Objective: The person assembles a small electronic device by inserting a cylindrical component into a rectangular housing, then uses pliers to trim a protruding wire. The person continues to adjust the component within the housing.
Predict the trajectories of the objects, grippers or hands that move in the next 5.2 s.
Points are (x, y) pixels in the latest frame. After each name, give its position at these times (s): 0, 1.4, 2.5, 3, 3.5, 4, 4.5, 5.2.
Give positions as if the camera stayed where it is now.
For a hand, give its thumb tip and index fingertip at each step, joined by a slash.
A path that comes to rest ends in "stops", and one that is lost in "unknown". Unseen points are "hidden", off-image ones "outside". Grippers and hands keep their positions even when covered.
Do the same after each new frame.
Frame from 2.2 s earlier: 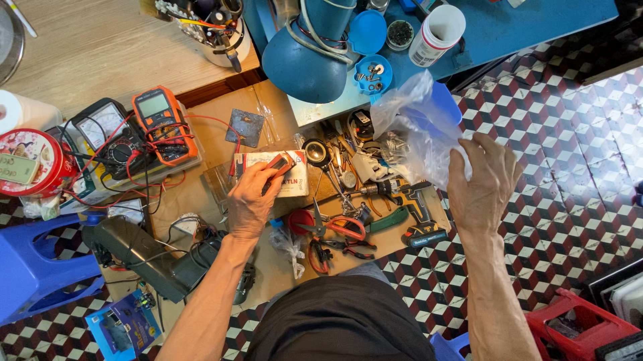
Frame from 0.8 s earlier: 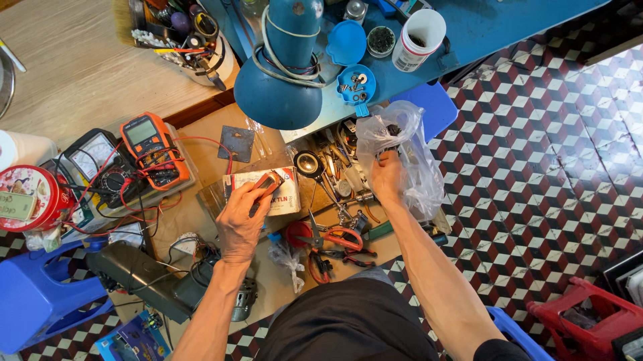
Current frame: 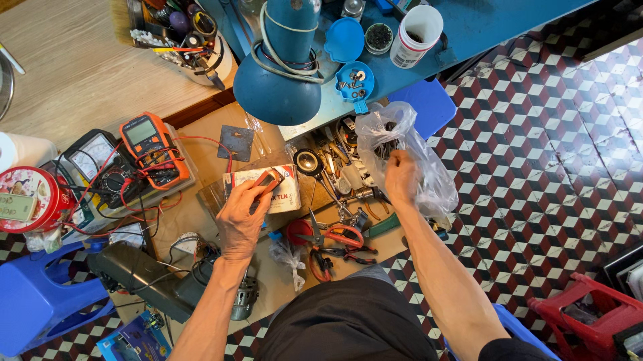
clear plastic bag: (414, 158) (416, 153) (426, 142) (429, 140) (412, 154) (419, 146) (416, 146) (423, 144)
right hand: (392, 152)/(391, 148) (405, 157)/(409, 153) (415, 165)/(420, 167) (418, 138)/(423, 137) (358, 160)/(357, 161) (393, 139)/(398, 135) (390, 134)/(394, 129) (400, 166)/(401, 157)

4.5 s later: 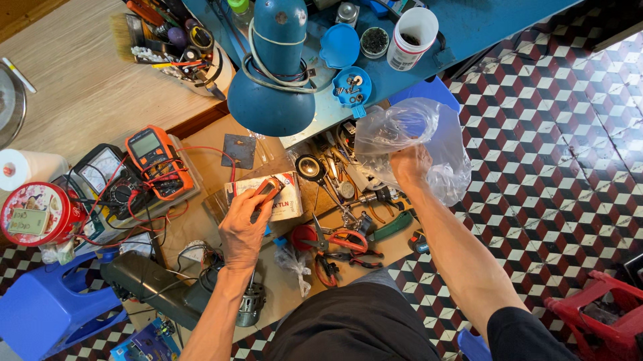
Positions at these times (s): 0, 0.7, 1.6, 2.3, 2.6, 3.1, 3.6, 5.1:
copper coil on rectangular orange bobbin: (267, 191) (266, 189) (262, 185) (260, 183) (260, 182) (260, 178) stops
clear plastic bag: (420, 146) (426, 145) (420, 127) stops
thin metal blade: hidden (398, 160) (318, 130) (315, 125) (314, 130) (262, 163) stops
small white and red cardboard box: (264, 199) (264, 199) (264, 199) (261, 191) (261, 189) (262, 185) (260, 185) (251, 186)
left hand: (270, 205)/(262, 195) (269, 203)/(262, 195) (265, 199)/(261, 191) (264, 196)/(260, 189) (263, 197)/(260, 190) (265, 191)/(260, 188) (265, 185)/(258, 185) (260, 189)/(258, 185)
right hand: (392, 136)/(396, 131) (401, 169)/(401, 160) (323, 133)/(325, 133) (321, 131)/(321, 127) (323, 138)/(319, 132) (272, 165)/(272, 155) (260, 165)/(261, 158) (268, 171)/(256, 153)

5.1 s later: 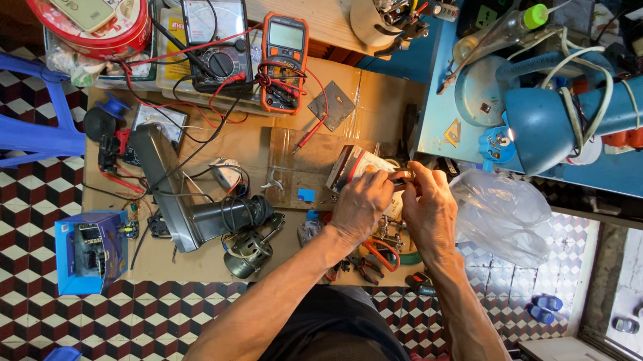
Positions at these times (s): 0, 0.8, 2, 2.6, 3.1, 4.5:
left hand: (381, 189)/(384, 185) (384, 192)/(387, 187) (383, 191)/(388, 186) (386, 190)/(389, 185) (385, 190)/(388, 186) (394, 194)/(395, 176)
right hand: (409, 185)/(413, 163) (409, 187)/(416, 170) (410, 178)/(415, 178) stops

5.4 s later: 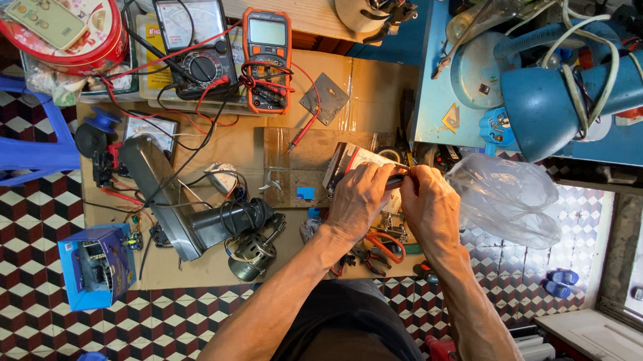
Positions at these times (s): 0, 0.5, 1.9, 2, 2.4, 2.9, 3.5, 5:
copper coil on rectangular orange bobbin: (394, 182) (394, 183) (383, 189) stops
thin metal blade: hidden (402, 168) (422, 196) (421, 196) (415, 196) (413, 186) (404, 165) (395, 161)
small white and red cardboard box: (364, 174) (364, 174) (368, 187) stops
left hand: (390, 190)/(391, 165) (390, 191)/(391, 171) (378, 198)/(383, 177) stops
right hand: (407, 176)/(411, 175) (407, 178)/(413, 178) (429, 207)/(427, 204) (427, 208)/(425, 205) (421, 208)/(417, 205) (417, 198)/(412, 195) (417, 173)/(404, 170) (408, 168)/(394, 169)

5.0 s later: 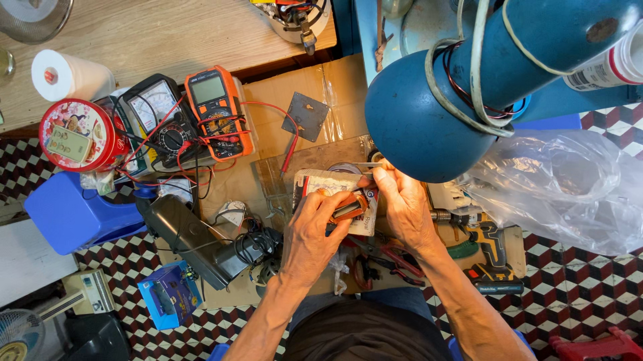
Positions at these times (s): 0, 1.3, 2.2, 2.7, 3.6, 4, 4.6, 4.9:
copper coil on rectangular orange bobbin: (348, 208) (348, 208) (333, 194) (322, 190) (317, 184) (335, 192) stops
thin metal blade: (366, 164) (398, 192) (364, 209) (347, 211) (346, 207) (379, 209) (369, 185) (363, 178)
orange insulating tape strip: (364, 182) hidden hidden hidden hidden hidden hidden (330, 182)
left hand: (345, 220)/(344, 193) (348, 222)/(347, 195) (337, 208)/(331, 183) (330, 202)/(319, 179) (323, 197)/(314, 173) (334, 205)/(337, 178) (338, 200)/(334, 181) (327, 188)/(332, 176)
right hand: (380, 170)/(370, 173) (410, 203)/(399, 202) (369, 219)/(371, 213) (357, 215)/(363, 208) (361, 210)/(364, 205) (387, 200)/(390, 198) (376, 180)/(375, 175) (377, 179)/(374, 176)

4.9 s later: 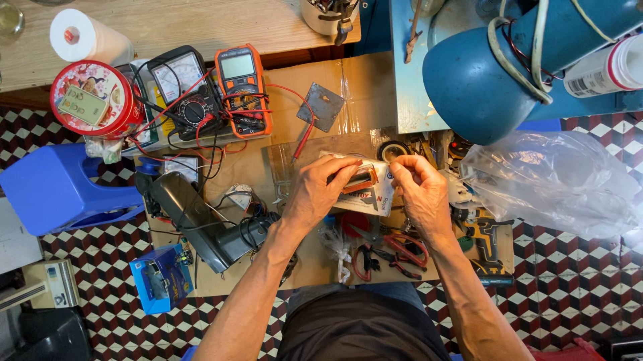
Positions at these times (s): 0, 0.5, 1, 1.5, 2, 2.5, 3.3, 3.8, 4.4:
thin metal blade: (381, 165) (370, 158) hidden hidden hidden hidden (366, 163) stops
orange insulating tape strip: (357, 162) (345, 147) (322, 128) (329, 130) (380, 115) (432, 100) stops
left hand: (352, 168)/(355, 158) (341, 156)/(343, 150) (323, 138)/(320, 128) (330, 139)/(329, 130) (438, 91)/(437, 81) (365, 96)/(369, 86) (365, 195)/(359, 167) stops
right hand: (395, 166)/(391, 164) (387, 159)/(383, 154) (369, 191)/(366, 162) (370, 191)/(366, 163) (389, 171)/(390, 151) (424, 150)/(418, 148) (381, 165)/(379, 169) (380, 161)/(381, 165) (377, 170)/(378, 164)

